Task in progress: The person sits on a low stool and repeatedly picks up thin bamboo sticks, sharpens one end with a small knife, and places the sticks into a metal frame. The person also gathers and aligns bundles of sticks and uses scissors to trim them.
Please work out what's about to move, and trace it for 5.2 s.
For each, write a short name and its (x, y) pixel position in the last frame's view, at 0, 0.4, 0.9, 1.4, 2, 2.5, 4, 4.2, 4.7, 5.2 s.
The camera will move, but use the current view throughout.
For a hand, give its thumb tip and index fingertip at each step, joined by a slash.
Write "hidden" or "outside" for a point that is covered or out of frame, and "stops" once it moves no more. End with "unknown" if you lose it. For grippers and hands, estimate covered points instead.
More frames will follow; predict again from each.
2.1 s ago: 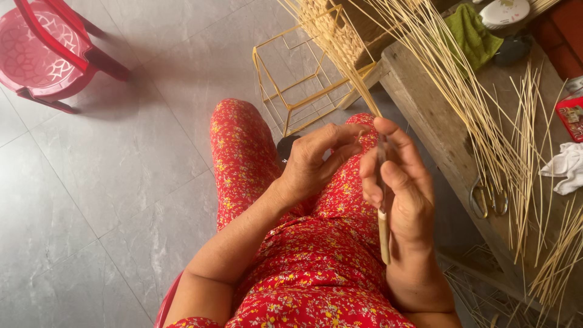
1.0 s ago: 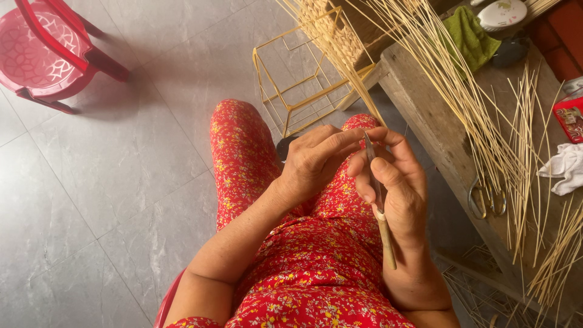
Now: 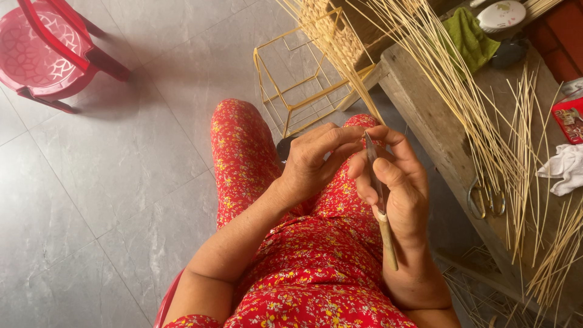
small knife with wooden handle: (380, 202) (379, 201) (379, 197) (387, 198) (382, 199) (361, 204) (374, 171) (372, 173) (371, 173) (366, 174)
thin bamboo strip: (363, 135) (362, 135) (360, 138) (364, 134) (363, 130) (336, 121) (357, 101) (358, 101) (359, 101) (357, 94)
left hand: (358, 149)/(362, 130) (356, 147)/(362, 128) (350, 145)/(359, 129) (356, 146)/(361, 134) (366, 132)/(368, 119) (372, 73)/(373, 49) (344, 129)/(343, 128) (345, 129)/(343, 128) (344, 122)/(347, 96) (346, 109)/(347, 107)
right hand: (382, 159)/(371, 133) (382, 156)/(371, 132) (381, 151)/(371, 131) (387, 148)/(375, 126) (373, 146)/(362, 123) (333, 156)/(324, 147) (365, 122)/(350, 115) (363, 124)/(351, 116) (361, 125)/(351, 117) (349, 129)/(335, 115)

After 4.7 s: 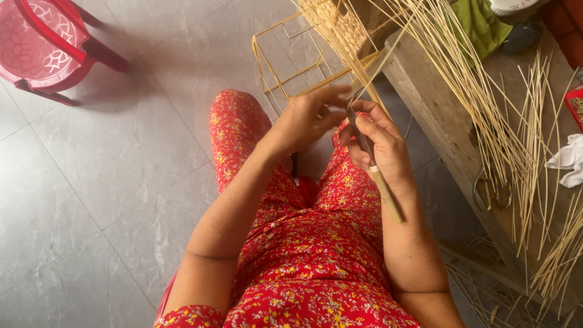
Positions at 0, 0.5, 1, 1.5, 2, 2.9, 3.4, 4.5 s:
small knife with wooden handle: (373, 166) (368, 166) (339, 187) (334, 194) hidden hidden hidden hidden
thin bamboo strip: (361, 91) (358, 84) (335, 80) (271, 21) (299, 55) (422, 37) hidden hidden
thin bamboo strip: hidden hidden hidden hidden hidden hidden (328, 35) (297, 55)
left hand: (345, 114)/(349, 87) (347, 100)/(349, 98) (350, 52)/(358, 46) outside (263, 12)/(271, 16) (292, 106)/(293, 99) (293, 109)/(295, 102) (321, 78)/(328, 72)
right hand: (362, 116)/(352, 108) (350, 121)/(336, 106) (307, 152)/(300, 149) (311, 169)/(305, 165) (369, 117)/(373, 98) (438, 70)/(440, 80) (371, 73)/(371, 78) (352, 128)/(349, 126)

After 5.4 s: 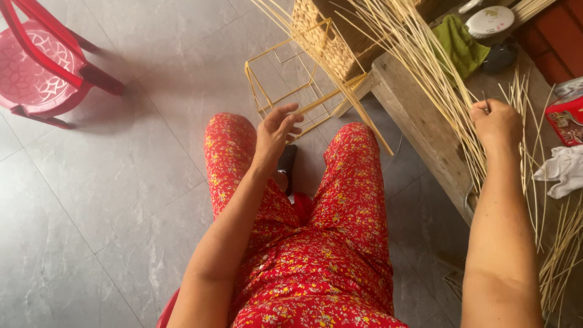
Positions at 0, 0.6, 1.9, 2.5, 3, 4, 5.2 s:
small knife with wooden handle: hidden hidden hidden (390, 181) (400, 145) hidden hidden
thin bamboo strip: hidden (319, 58) (344, 114) (349, 116) (375, 108) (300, 79) (476, 30)
left hand: (293, 116)/(296, 107) (285, 134)/(288, 128) (342, 88)/(347, 65) (340, 134)/(349, 119) (329, 163)/(334, 159) (268, 42)/(269, 40) (274, 116)/(275, 104)
right hand: (474, 110)/(475, 110) (358, 94)/(362, 97) (358, 167)/(355, 162) (390, 126)/(384, 109) (395, 85)/(394, 82) (341, 155)/(339, 152) (492, 63)/(488, 53)

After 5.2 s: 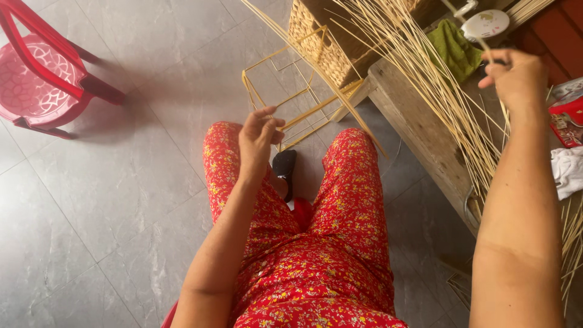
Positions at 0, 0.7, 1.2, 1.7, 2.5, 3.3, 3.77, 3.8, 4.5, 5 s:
small knife with wooden handle: hidden hidden hidden hidden hidden (333, 216) (429, 213) (432, 216) (393, 209) (393, 209)
thin bamboo strip: hidden (317, 62) (316, 63) (318, 57) (303, 102) (308, 132) (370, 159) (371, 162) (382, 155) (388, 152)
left hand: (273, 120)/(274, 109) (283, 140)/(286, 134) (284, 141)/(287, 134) (285, 142)/(289, 135) (335, 165)/(352, 162) (339, 137)/(358, 119) (373, 160)/(410, 150) (375, 163)/(414, 153) (374, 170)/(391, 140) (370, 170)/(389, 142)
right hand: (490, 67)/(486, 57) (353, 100)/(357, 102) (357, 94)/(358, 94) (361, 92)/(362, 97) (324, 127)/(323, 127) (327, 177)/(314, 187) (467, 205)/(438, 157) (478, 213)/(448, 161) (420, 177)/(404, 143) (415, 178)/(402, 145)

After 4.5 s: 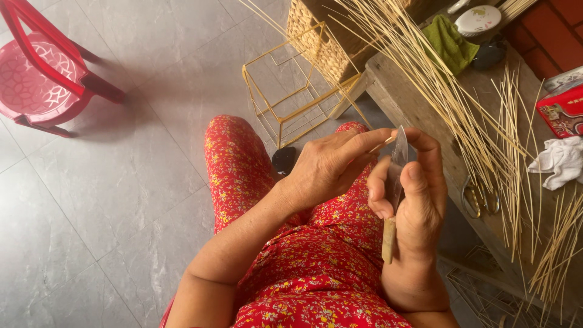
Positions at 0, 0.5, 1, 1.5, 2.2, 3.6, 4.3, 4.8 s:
small knife with wooden handle: (393, 196) (393, 196) (393, 195) (382, 204) (354, 207) (333, 205) (389, 176) (450, 152)
thin bamboo strip: (381, 145) (386, 141) (385, 146) (376, 146) (342, 120) (302, 87) (232, 76) (202, 82)
split-off bamboo strip: hidden hidden hidden hidden hidden hidden (306, 144) (248, 76)
left hand: (373, 160)/(389, 129) (368, 160)/(387, 130) (359, 160)/(386, 135) (355, 154)/(372, 137) (380, 91)/(376, 79) (276, 8)/(276, 10) (233, 16)/(226, 0) (173, 13)/(168, 12)
right hand: (418, 163)/(402, 132) (413, 164)/(400, 134) (415, 160)/(397, 143) (390, 150)/(374, 142) (329, 152)/(321, 144) (314, 170)/(309, 170) (385, 133)/(380, 129) (448, 117)/(442, 112)

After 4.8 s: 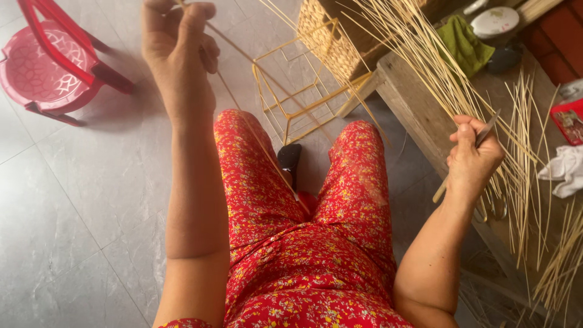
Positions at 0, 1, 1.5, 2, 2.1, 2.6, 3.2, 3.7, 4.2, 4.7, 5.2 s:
small knife with wooden handle: (463, 159) hidden hidden hidden hidden (378, 175) (375, 180) (377, 181) (374, 184) (375, 191) (348, 199)
thin bamboo strip: (219, 77) (207, 53) (344, 126) (335, 117) (336, 126) (361, 117) (361, 121) (363, 122) (361, 125) (363, 120) (339, 119)
split-off bamboo strip: (264, 73) (459, 41) hidden hidden hidden hidden hidden hidden hidden hidden hidden
left hand: (194, 7)/(189, 6) (223, 46)/(221, 23) (343, 152)/(351, 142) (336, 109)/(342, 85) (340, 110)/(349, 85) (356, 141)/(363, 111) (356, 140)/(361, 115) (351, 136)/(363, 116) (352, 138)/(359, 122) (359, 123)/(358, 114) (358, 89)/(351, 84)
right hand: (463, 123)/(456, 119) (463, 72)/(470, 76) (373, 126)/(365, 116) (329, 157)/(330, 158) (332, 155)/(329, 147) (391, 140)/(373, 113) (383, 140)/(369, 118) (385, 137)/(370, 120) (377, 137)/(363, 122) (369, 132)/(356, 120) (321, 151)/(313, 148)

